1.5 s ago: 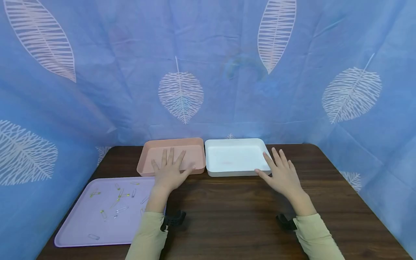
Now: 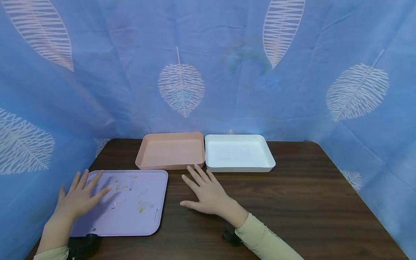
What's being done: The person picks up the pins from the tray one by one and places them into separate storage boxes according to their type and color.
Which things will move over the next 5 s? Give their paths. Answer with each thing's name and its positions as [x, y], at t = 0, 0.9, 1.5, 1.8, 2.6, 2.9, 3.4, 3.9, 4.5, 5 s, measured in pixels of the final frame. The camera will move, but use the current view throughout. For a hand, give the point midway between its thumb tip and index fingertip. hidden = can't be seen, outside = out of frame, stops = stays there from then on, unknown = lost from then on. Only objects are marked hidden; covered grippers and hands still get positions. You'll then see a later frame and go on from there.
purple tray: [118, 202] [118, 202] [133, 201] [143, 201] [180, 201] [192, 200] [208, 199] [216, 199] stops
left hand: [110, 179] [102, 187] [114, 190] [123, 192] [156, 195] [166, 197] [179, 201] unknown
right hand: [186, 189] [164, 216] [180, 215] [190, 215] [227, 211] [237, 210] [252, 213] [259, 211] [259, 211] [256, 204]

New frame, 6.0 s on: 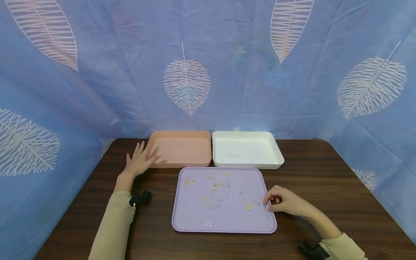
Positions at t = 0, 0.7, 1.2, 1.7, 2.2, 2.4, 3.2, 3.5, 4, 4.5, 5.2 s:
silver safety pin: [267, 213] [267, 213] [267, 213] [264, 213] [264, 213] [264, 213] [262, 211] [263, 206] [253, 193] [238, 180] [215, 163]
right hand: [271, 206] [273, 210] [273, 209] [270, 208] [270, 210] [270, 211] [272, 212] [273, 205] [263, 194] [247, 181] [224, 164]

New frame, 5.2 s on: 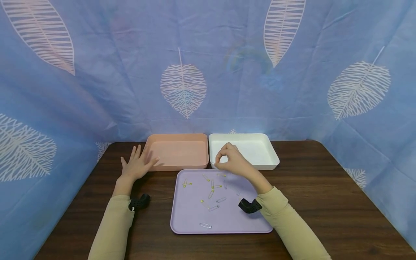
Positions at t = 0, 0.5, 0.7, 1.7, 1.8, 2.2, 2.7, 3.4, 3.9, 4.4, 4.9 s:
silver safety pin: [213, 165] [201, 154] [198, 152] hidden hidden hidden hidden [192, 149] stops
right hand: [221, 165] [210, 155] [207, 152] [200, 146] [199, 145] [198, 143] [198, 143] [207, 146] [217, 152] [229, 157] [243, 159]

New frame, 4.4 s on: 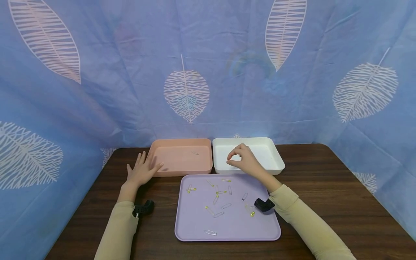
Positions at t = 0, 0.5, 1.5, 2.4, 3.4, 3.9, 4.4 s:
silver safety pin: [245, 196] [245, 196] [245, 196] [245, 196] [248, 200] [248, 194] [246, 187]
right hand: [232, 161] [248, 163] [254, 186] [254, 195] [257, 198] [258, 197] [255, 189]

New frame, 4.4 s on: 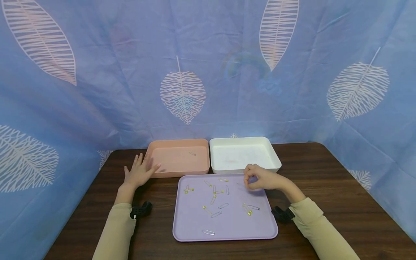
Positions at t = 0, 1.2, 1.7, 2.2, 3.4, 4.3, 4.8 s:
silver safety pin: [243, 186] [214, 156] [201, 150] [191, 152] [189, 159] stops
right hand: [252, 188] [223, 159] [209, 152] [199, 154] [197, 151] [200, 151] [208, 153]

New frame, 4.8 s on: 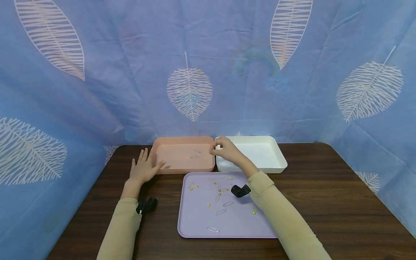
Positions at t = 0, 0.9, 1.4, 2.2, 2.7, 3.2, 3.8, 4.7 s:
silver safety pin: [232, 188] [232, 188] [232, 188] [232, 188] [234, 188] [235, 186] [232, 187] [214, 170]
right hand: [214, 151] [234, 160] [241, 170] [239, 183] [239, 190] [243, 189] [241, 189] [223, 172]

